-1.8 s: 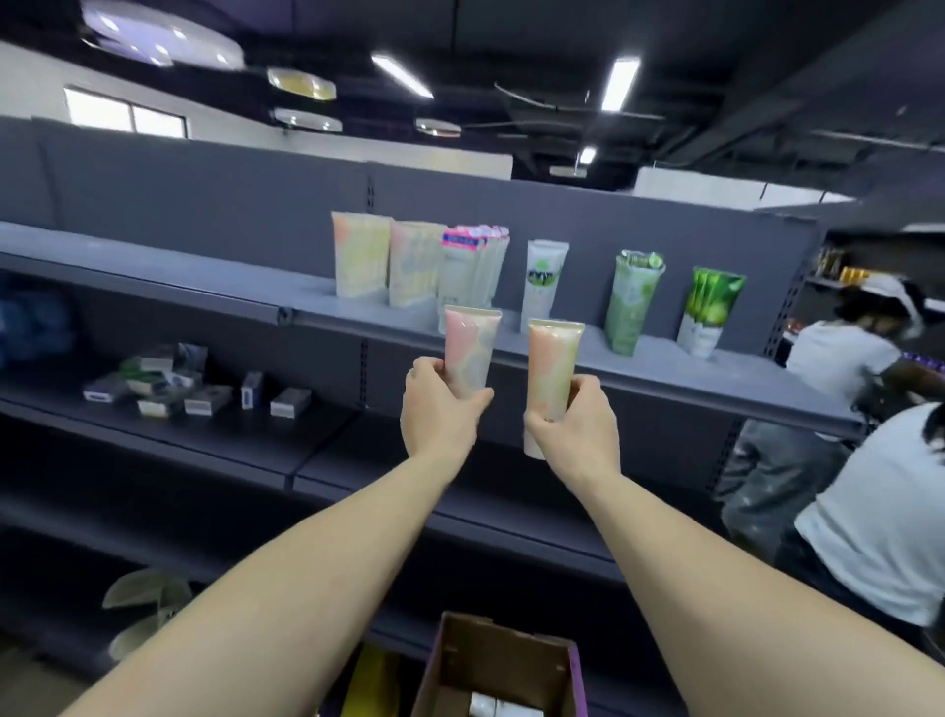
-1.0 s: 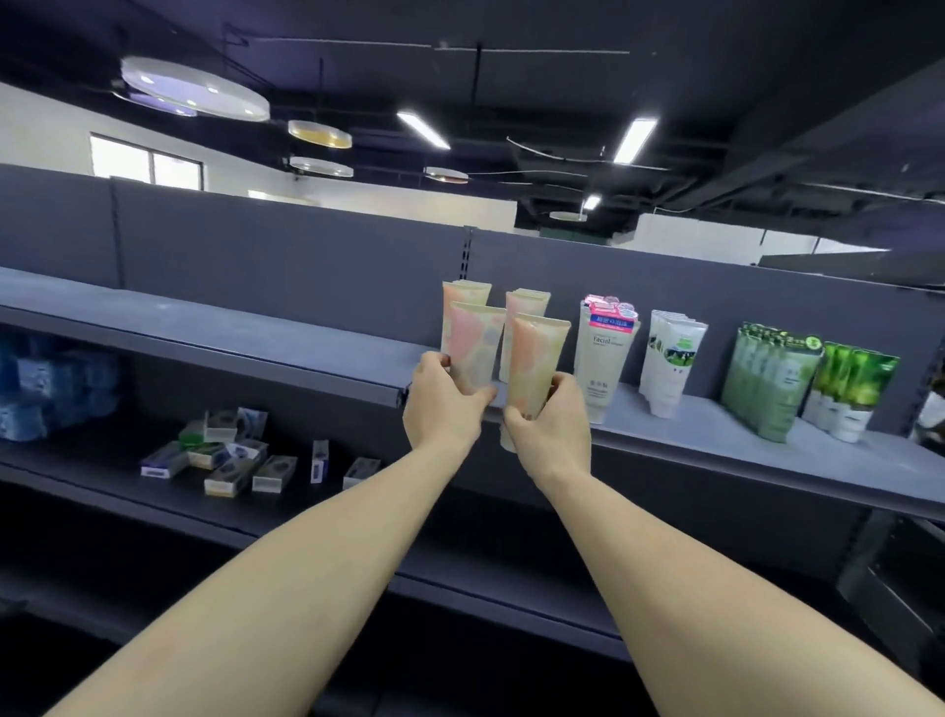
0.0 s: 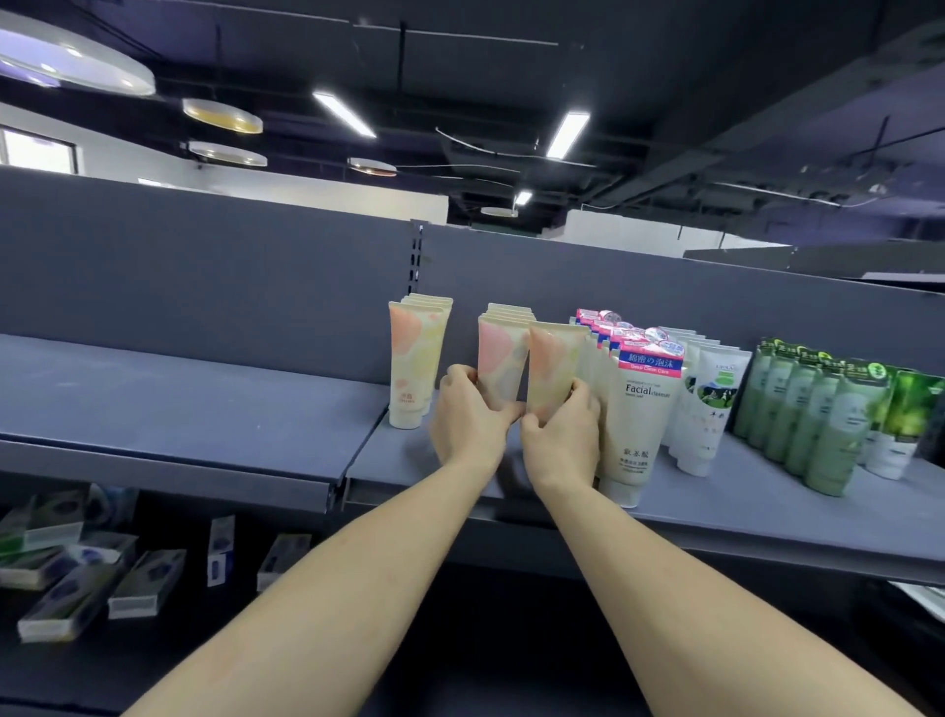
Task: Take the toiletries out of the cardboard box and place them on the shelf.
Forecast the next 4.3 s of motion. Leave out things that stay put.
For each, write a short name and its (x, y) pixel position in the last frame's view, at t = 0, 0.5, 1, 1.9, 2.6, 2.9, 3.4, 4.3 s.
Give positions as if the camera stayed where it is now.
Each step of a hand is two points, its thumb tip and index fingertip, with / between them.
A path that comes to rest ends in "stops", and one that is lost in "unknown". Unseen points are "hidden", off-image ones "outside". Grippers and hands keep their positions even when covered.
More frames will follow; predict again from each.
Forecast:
pink pastel tube: (501, 365) (499, 385) stops
yellow and peach pastel tube: (551, 380) (538, 394) (409, 375) stops
left hand: (528, 403)/(481, 382) (488, 417)/(452, 381) (330, 408)/(344, 404) (405, 424)/(398, 442) outside outside outside outside
right hand: (534, 414)/(562, 390) (509, 422)/(545, 402) (386, 404)/(422, 382) (468, 454)/(473, 442) outside outside outside outside

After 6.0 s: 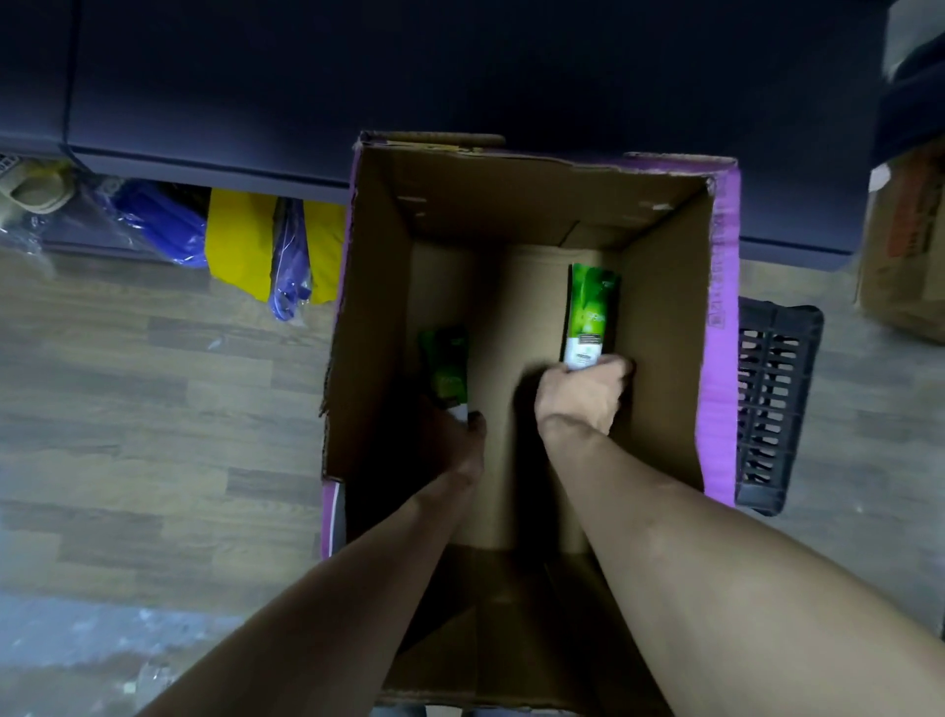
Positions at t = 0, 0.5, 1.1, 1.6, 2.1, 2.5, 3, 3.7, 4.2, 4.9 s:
green and white tube: (447, 377) (467, 388) (475, 324) hidden hidden hidden hidden hidden hidden hidden
green and white tube: (589, 325) (536, 385) (863, 413) hidden hidden hidden hidden hidden hidden hidden
left hand: (473, 413)/(415, 398) (492, 425)/(462, 421) (519, 363)/(448, 322) unknown
right hand: (566, 364)/(595, 361) (519, 420)/(540, 408) (610, 379)/(657, 341) unknown

